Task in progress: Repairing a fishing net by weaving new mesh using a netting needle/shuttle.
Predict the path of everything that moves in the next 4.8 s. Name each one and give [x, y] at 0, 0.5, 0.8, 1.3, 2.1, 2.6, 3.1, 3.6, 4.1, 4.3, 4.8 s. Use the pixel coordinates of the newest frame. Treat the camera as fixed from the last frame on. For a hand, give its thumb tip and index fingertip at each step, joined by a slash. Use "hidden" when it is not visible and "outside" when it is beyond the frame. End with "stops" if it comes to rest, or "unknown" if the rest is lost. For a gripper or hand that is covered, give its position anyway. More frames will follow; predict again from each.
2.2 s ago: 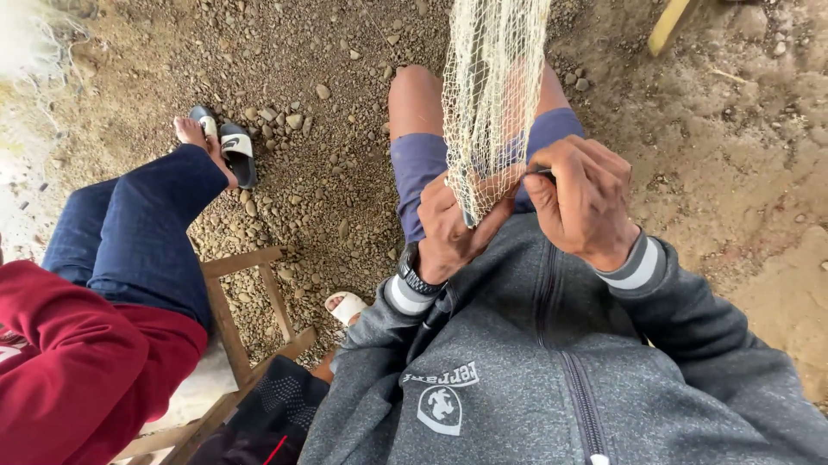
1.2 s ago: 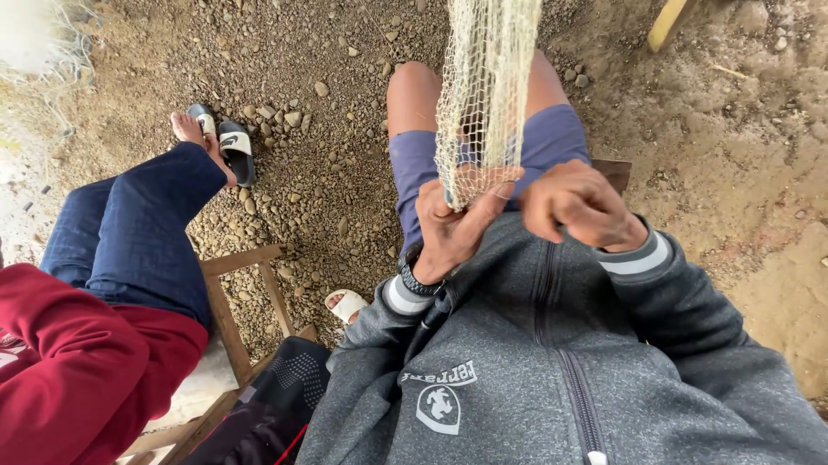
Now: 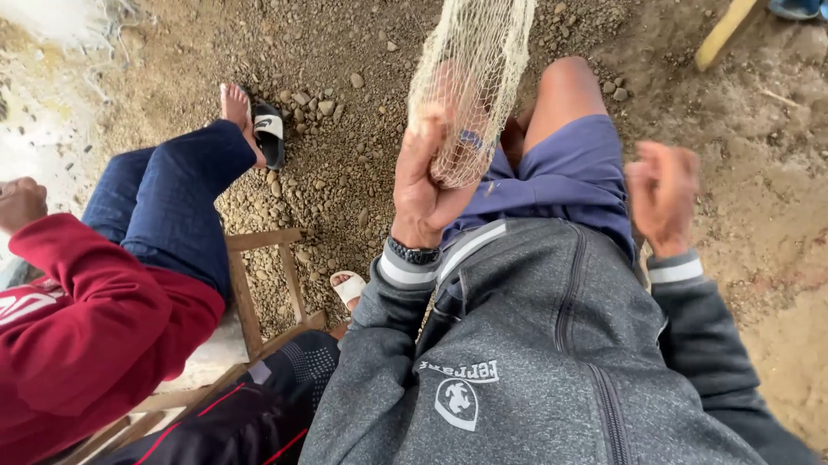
white fishing net: [471, 84] [375, 44] [408, 60] [433, 69] [457, 78] [464, 75] [464, 75] [476, 77] [458, 89] [469, 94] [471, 89]
wooden netting needle: hidden hidden hidden [491, 159] [481, 142] [487, 145] [490, 138] [676, 254] [594, 228] [574, 222] [484, 294]
left hand: [416, 117]/[453, 93] [352, 114]/[351, 103] [370, 81]/[401, 58] [452, 124]/[398, 117] [418, 107]/[452, 111] [428, 120]/[455, 115] [440, 114]/[465, 120] [463, 145]/[462, 136] [455, 152]/[457, 160] [461, 154]/[478, 160] [501, 177]/[480, 186]
right hand: [625, 173]/[634, 149] [482, 185]/[467, 185] [630, 173]/[612, 168] [503, 160]/[482, 151] [486, 142]/[485, 138] [492, 145]/[491, 141] [498, 139]/[499, 116] [787, 312]/[764, 271] [631, 208]/[610, 205] [570, 220]/[560, 211] [486, 306]/[462, 263]

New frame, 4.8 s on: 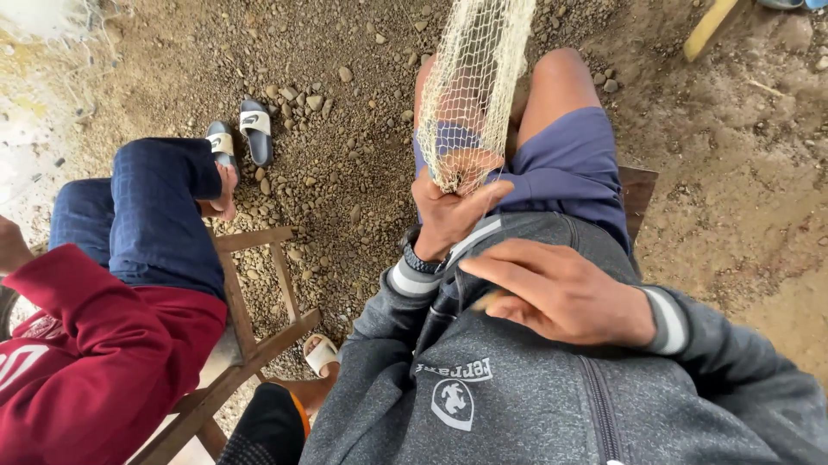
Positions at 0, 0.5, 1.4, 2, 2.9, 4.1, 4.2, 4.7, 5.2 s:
white fishing net: [474, 88] [473, 88] [478, 82] [482, 91] [461, 93] [477, 90] [489, 95] [482, 96] [490, 94]
wooden netting needle: [492, 300] [513, 162] [492, 236] [522, 223] [603, 243] [552, 202] [642, 120] [538, 152] [509, 153]
left hand: [505, 178]/[483, 188] [455, 142]/[469, 148] [475, 149]/[483, 157] [485, 164]/[478, 175] [469, 159]/[467, 180] [482, 173]/[480, 160] [475, 165]/[479, 130] [471, 168]/[470, 157] [481, 166]/[480, 155]
right hand: [494, 312]/[468, 268] [518, 161]/[509, 155] [491, 232]/[478, 245] [509, 222]/[497, 216] [566, 237]/[562, 229] [537, 178]/[544, 185] [599, 139]/[595, 113] [529, 153]/[528, 143] [504, 201]/[507, 137]

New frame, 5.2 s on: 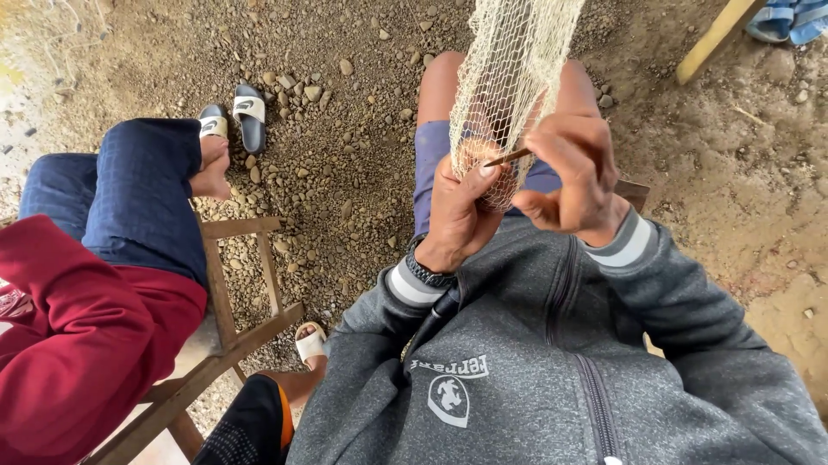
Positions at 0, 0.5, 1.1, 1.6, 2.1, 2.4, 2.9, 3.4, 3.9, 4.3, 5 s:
white fishing net: [508, 93] [504, 81] [499, 90] [504, 94] [512, 94] [516, 92] [482, 86] [489, 85] stops
wooden netting needle: [528, 152] [519, 230] [785, 286] [620, 241] [557, 276] [548, 277] [530, 232] [509, 180] [518, 189] [522, 190] [519, 166]
left hand: [494, 165]/[493, 154] [511, 164]/[512, 160] [511, 183]/[508, 175] [513, 174]/[511, 168] [519, 174]/[517, 169] [519, 176]/[518, 172] [467, 151]/[476, 131] [454, 144]/[473, 120] [461, 145]/[480, 136] [460, 148]/[480, 149] [462, 151]/[482, 169]
right hand: [518, 200]/[527, 136] [508, 225]/[523, 249] outside/[780, 283] [606, 253]/[604, 214] [552, 265]/[525, 252] [545, 269]/[521, 255] [586, 207]/[561, 181] [514, 185]/[506, 176] [515, 181]/[511, 172] [519, 182]/[513, 176] [529, 168]/[519, 164]

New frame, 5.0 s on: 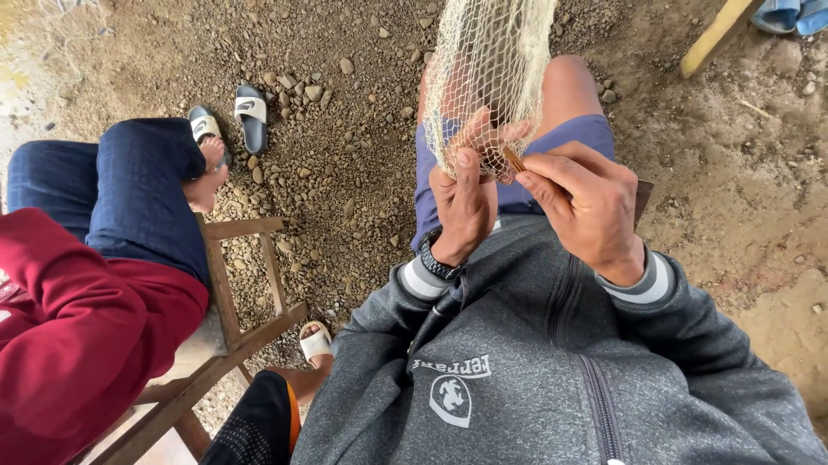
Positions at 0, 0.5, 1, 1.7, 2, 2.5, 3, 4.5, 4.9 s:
white fishing net: [488, 80] [497, 78] [506, 78] [489, 77] [487, 78] [490, 88] [481, 87] [512, 94] [512, 91]
wooden netting needle: [517, 165] [518, 159] [518, 160] [504, 140] [739, 207] [639, 225] [586, 235] [589, 149] [529, 175]
left hand: [461, 150]/[482, 168] [464, 127]/[487, 154] [497, 147]/[495, 137] [493, 161]/[494, 141] [474, 150]/[480, 138] [473, 152]/[477, 144] [487, 171]/[482, 157] [509, 185]/[512, 181] [507, 181]/[512, 178]
right hand: [528, 167]/[518, 163] [522, 167]/[514, 169] [521, 168]/[516, 165] [504, 146]/[510, 133] outside/[785, 190] [817, 301]/[766, 267] [575, 241]/[573, 212] [551, 161]/[567, 160] [503, 193]/[499, 181]

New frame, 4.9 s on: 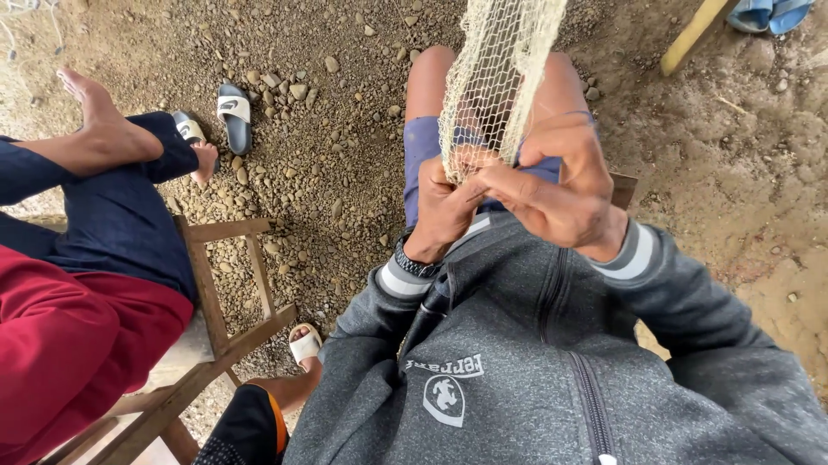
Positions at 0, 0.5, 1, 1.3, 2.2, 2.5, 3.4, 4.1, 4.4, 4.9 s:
white fishing net: [499, 85] [500, 81] [486, 87] [498, 85] [490, 89] [484, 88] [481, 85] [490, 91] stops
wooden netting needle: [517, 168] [532, 215] [542, 251] [548, 269] [558, 158] [544, 156] hidden [510, 277] [584, 175] [550, 167]
left hand: [496, 175]/[501, 173] [516, 174]/[511, 166] [501, 166]/[498, 159] [506, 172]/[503, 166] [467, 162]/[476, 173] [468, 160]/[472, 163] [498, 182]/[492, 172] [505, 172]/[470, 188] [476, 161]/[462, 188] [472, 167]/[449, 196]
right hand: [492, 187]/[488, 175] [812, 156]/[802, 149] [663, 220]/[661, 175] [554, 273]/[539, 239] [542, 165]/[550, 155] [530, 157]/[528, 150] [760, 271]/[713, 236] [499, 296]/[484, 235] [562, 184]/[552, 162] [541, 169]/[544, 159]

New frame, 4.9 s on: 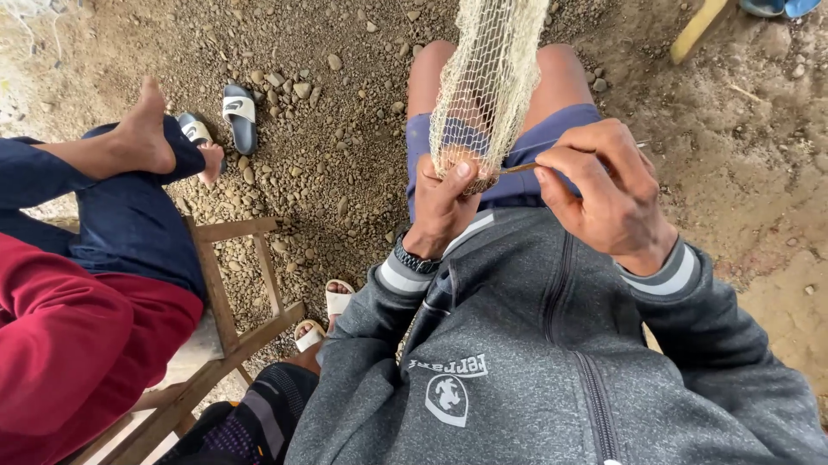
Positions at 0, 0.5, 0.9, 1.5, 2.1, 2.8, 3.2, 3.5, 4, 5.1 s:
white fishing net: [486, 88] [492, 88] [495, 87] [490, 87] [507, 86] [508, 86] [519, 87] [501, 85] [508, 87] [501, 84]
wooden netting needle: [550, 163] [531, 166] [542, 224] [566, 252] [599, 179] [560, 166] [531, 179] [734, 299] [547, 265] [551, 167]
left hand: [472, 164]/[450, 193] [478, 168]/[483, 173] [503, 178]/[502, 175] [502, 181]/[482, 184] [505, 165]/[515, 163] [500, 171]/[505, 180] [509, 176]/[513, 183] [517, 188]/[515, 180] [511, 178]/[510, 170] [490, 174]/[494, 177]
right hand: [541, 165]/[544, 154] [530, 173]/[525, 153] [556, 228]/[571, 239] [581, 246]/[557, 221] [572, 180]/[572, 162] [573, 155]/[573, 153] [516, 197]/[502, 181] [611, 266]/[598, 247] [561, 254]/[539, 234] [559, 165]/[552, 160]

